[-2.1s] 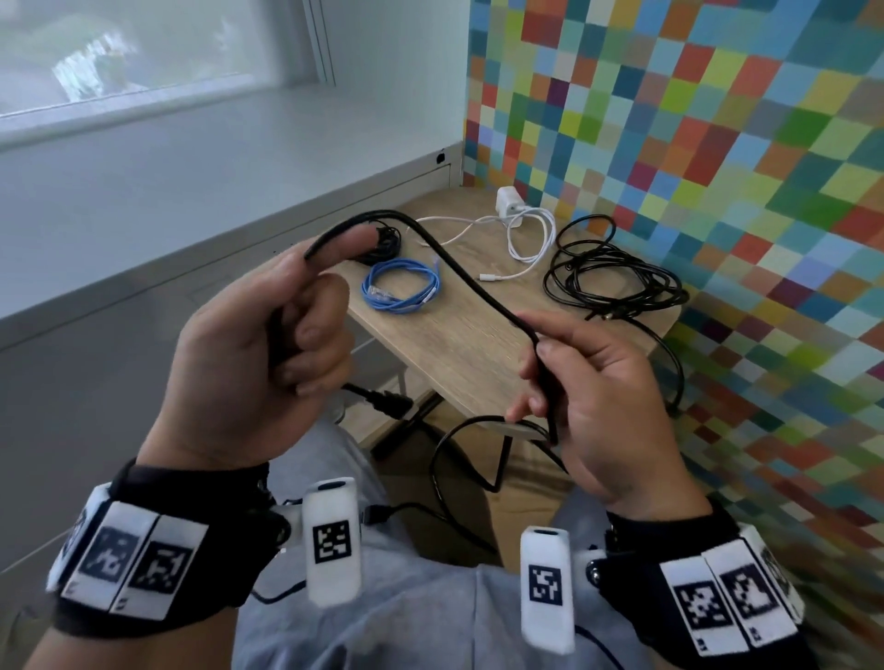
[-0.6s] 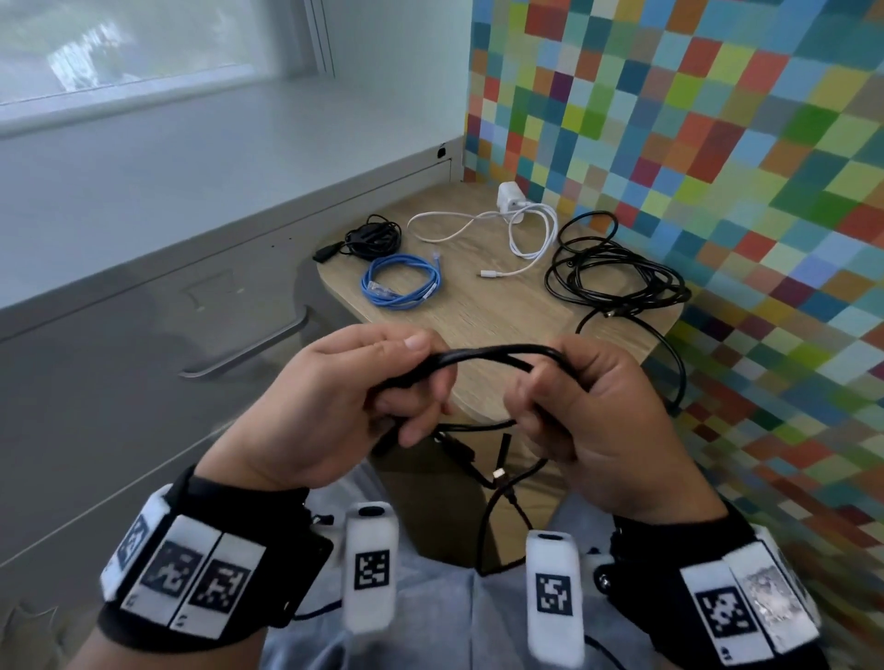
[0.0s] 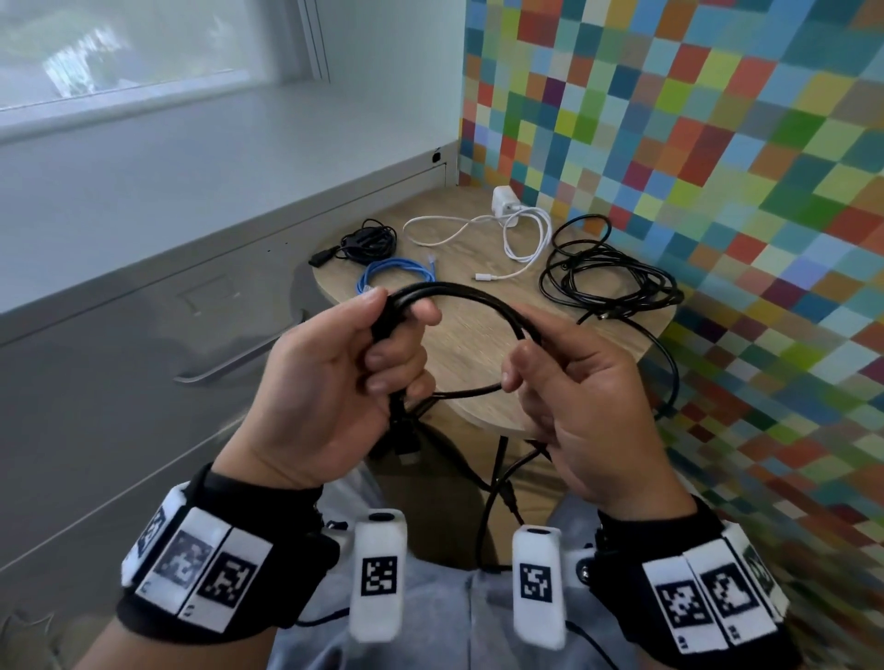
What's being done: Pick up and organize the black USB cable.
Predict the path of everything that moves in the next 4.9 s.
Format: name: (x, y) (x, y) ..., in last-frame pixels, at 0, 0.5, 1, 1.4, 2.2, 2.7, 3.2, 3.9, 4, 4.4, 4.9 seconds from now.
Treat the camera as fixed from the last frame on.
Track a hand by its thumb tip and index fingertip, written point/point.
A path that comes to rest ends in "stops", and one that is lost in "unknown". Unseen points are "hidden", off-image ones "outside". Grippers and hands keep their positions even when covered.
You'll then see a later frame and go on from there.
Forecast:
black USB cable: (456, 338) (467, 357) (459, 364) (446, 362) (424, 368) (457, 378) (459, 398) (437, 370) (437, 377) (449, 365) (433, 369)
left hand: (386, 297)/(441, 323) (419, 349)/(447, 366) (423, 334)/(412, 392) (401, 315)/(405, 366) (425, 323)/(428, 365) (464, 372)/(448, 413) (456, 362)/(429, 417) (397, 303)/(403, 363) (399, 303)/(406, 365) (414, 304)/(422, 368) (408, 301)/(384, 357)
right hand: (521, 335)/(511, 299) (541, 333)/(511, 327) (534, 337)/(514, 332) (560, 338)/(540, 312) (445, 418)/(423, 404) (461, 413)/(462, 396) (518, 333)/(520, 309) (466, 373)/(463, 356) (461, 371)/(469, 356) (465, 371)/(485, 369) (486, 362)/(465, 351)

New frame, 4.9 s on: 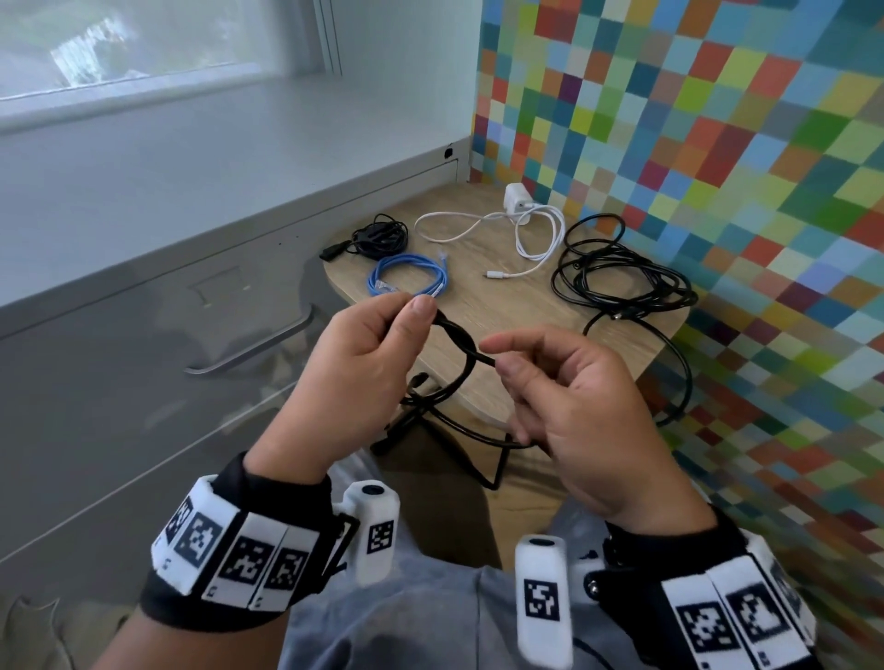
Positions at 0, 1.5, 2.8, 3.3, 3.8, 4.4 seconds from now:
black USB cable: (449, 366) (442, 322) (455, 309) (499, 292) (506, 302) (507, 325)
left hand: (426, 297)/(400, 353) (349, 269)/(382, 328) (399, 285)/(415, 303) (438, 306)/(467, 329) (455, 323)/(485, 346) (445, 313)/(445, 355)
right hand: (501, 360)/(481, 349) (478, 354)/(476, 342) (501, 377)/(501, 340) (517, 343)/(513, 334) (539, 341)/(530, 317) (502, 360)/(505, 323)

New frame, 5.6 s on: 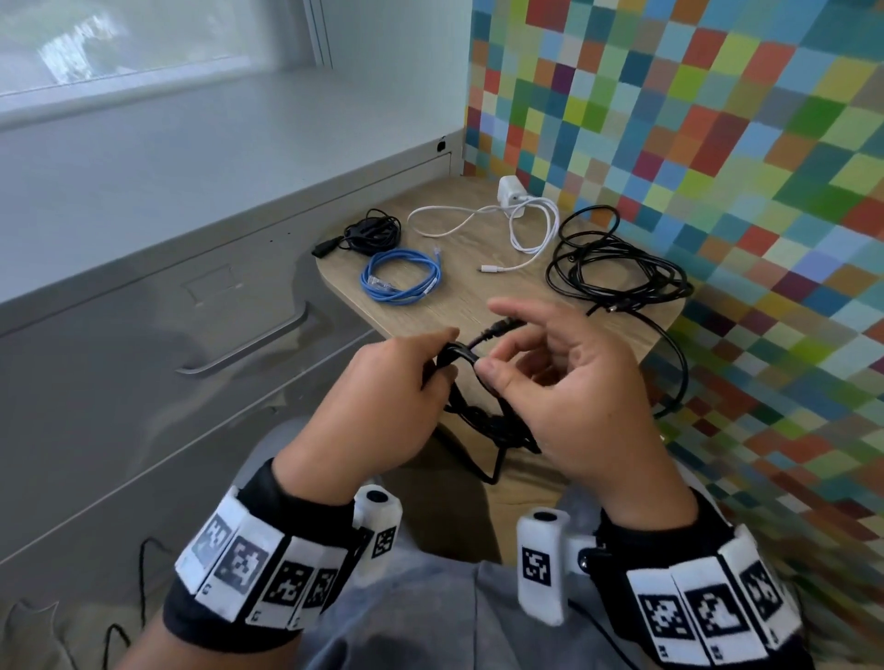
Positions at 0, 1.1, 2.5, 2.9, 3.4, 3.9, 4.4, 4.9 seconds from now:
black USB cable: (483, 390) (480, 373) (481, 366) (479, 386) (443, 335) (429, 241) (438, 201) (431, 198)
left hand: (452, 360)/(463, 313) (423, 327)/(453, 320) (437, 326)/(452, 308) (459, 331)/(484, 316) (395, 305)/(404, 304) (379, 247)/(384, 242) (397, 184)/(404, 184) (415, 174)/(414, 192)
right hand: (478, 365)/(492, 303) (501, 359)/(471, 335) (515, 364)/(489, 319) (529, 328)/(514, 330) (510, 345)/(514, 307) (508, 346)/(509, 312) (502, 348)/(503, 313) (496, 348)/(497, 313)

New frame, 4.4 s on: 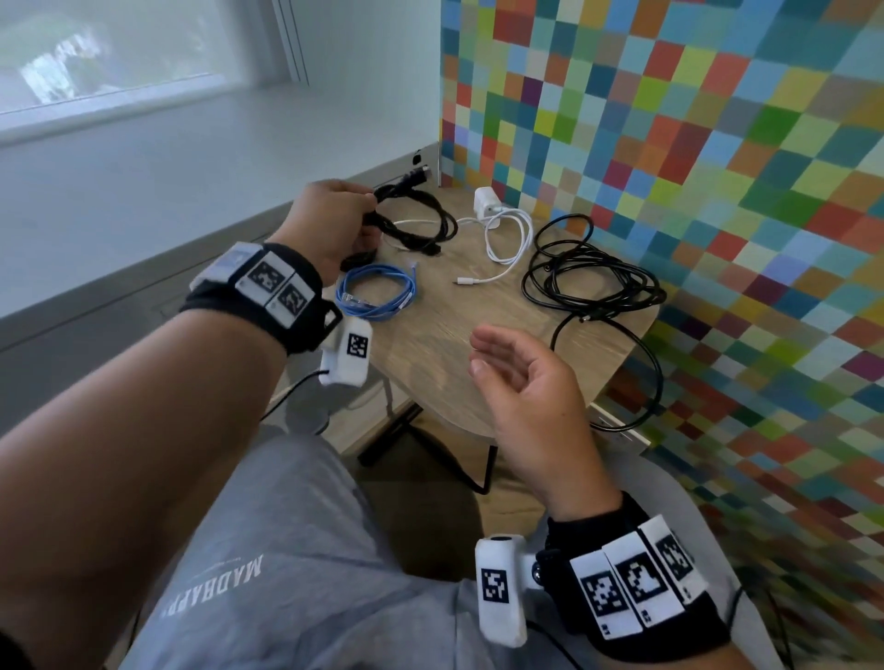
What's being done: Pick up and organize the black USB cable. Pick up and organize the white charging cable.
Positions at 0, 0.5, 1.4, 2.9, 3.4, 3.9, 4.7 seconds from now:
white charging cable with adapter: (495, 235) (495, 235) (508, 212) (446, 372) (433, 374) (435, 375) (453, 381)
left hand: (369, 200)/(377, 200) (389, 189)/(389, 206) (496, 190)/(507, 200) (418, 354)/(435, 328) (373, 315)/(385, 331) (353, 301)/(371, 336) (433, 428)/(442, 385)
right hand: (474, 363)/(474, 328) (469, 364)/(469, 328) (470, 365)/(470, 335) (478, 383)/(474, 364) (496, 372)/(492, 371) (523, 357)/(516, 361) (535, 353)/(526, 343)

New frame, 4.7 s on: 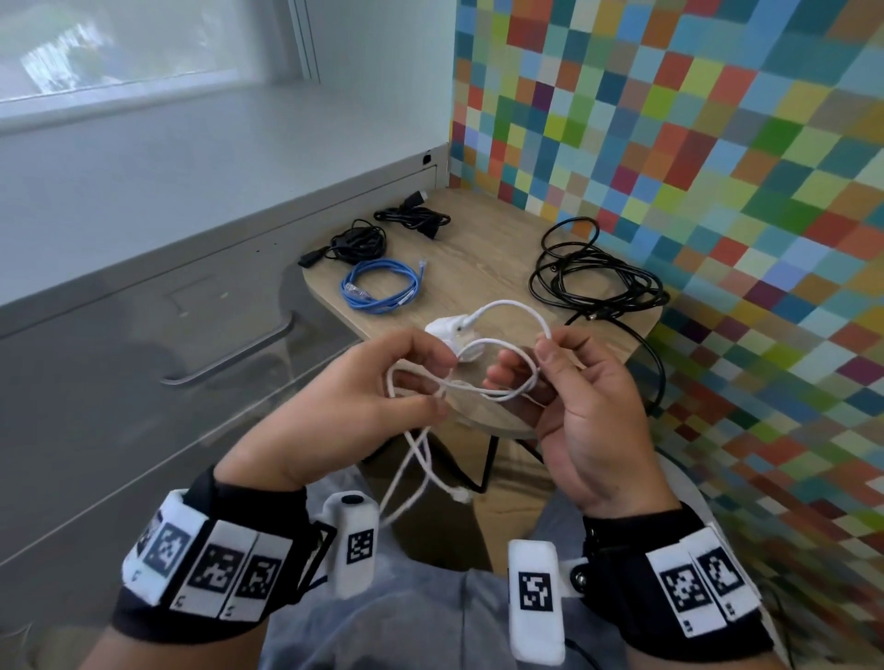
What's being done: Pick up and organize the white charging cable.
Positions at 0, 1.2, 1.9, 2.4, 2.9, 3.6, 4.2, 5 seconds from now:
white charging cable with adapter: (467, 370) (467, 380) (481, 394) (484, 388) (465, 389) (486, 364) (496, 385) (473, 337)
left hand: (447, 414)/(456, 374) (444, 337)/(440, 358) (468, 357)/(460, 378) (400, 315)/(423, 349) (376, 309)/(389, 331) (249, 304)/(246, 308) (496, 377)/(483, 413) (288, 301)/(293, 285)
right hand: (546, 345)/(537, 336) (507, 370)/(494, 355) (504, 371)/(505, 353) (575, 350)/(578, 345) (581, 334)/(576, 347) (644, 327)/(622, 327) (585, 323)/(570, 330) (634, 330)/(619, 327)

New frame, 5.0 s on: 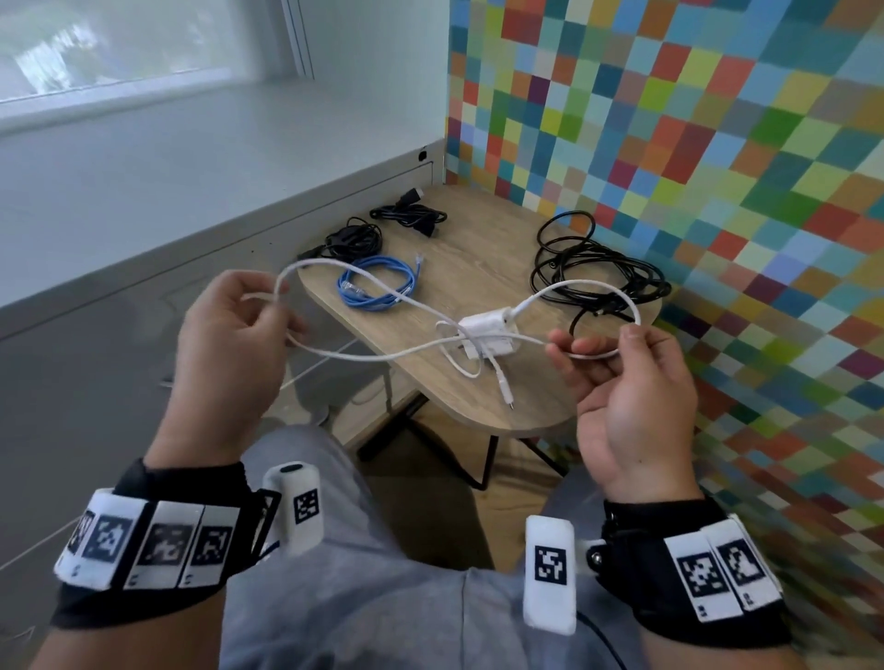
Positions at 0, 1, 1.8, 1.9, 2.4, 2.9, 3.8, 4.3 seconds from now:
white charging cable with adapter: (470, 336) (470, 365) (479, 349) (475, 336) (465, 338) (452, 336) (483, 355) (486, 353)
left hand: (282, 302)/(287, 285) (384, 354)/(377, 365) (438, 377)/(429, 405) (379, 323)/(378, 354) (164, 264)/(171, 293) (146, 279)/(124, 300) (463, 369)/(475, 293) (453, 361)/(461, 323)
right hand: (632, 327)/(617, 324) (610, 326)/(594, 325) (623, 328)/(611, 324) (631, 326)/(619, 323) (633, 328)/(625, 322) (603, 330)/(600, 325) (572, 332)/(565, 326) (579, 336)/(591, 290)

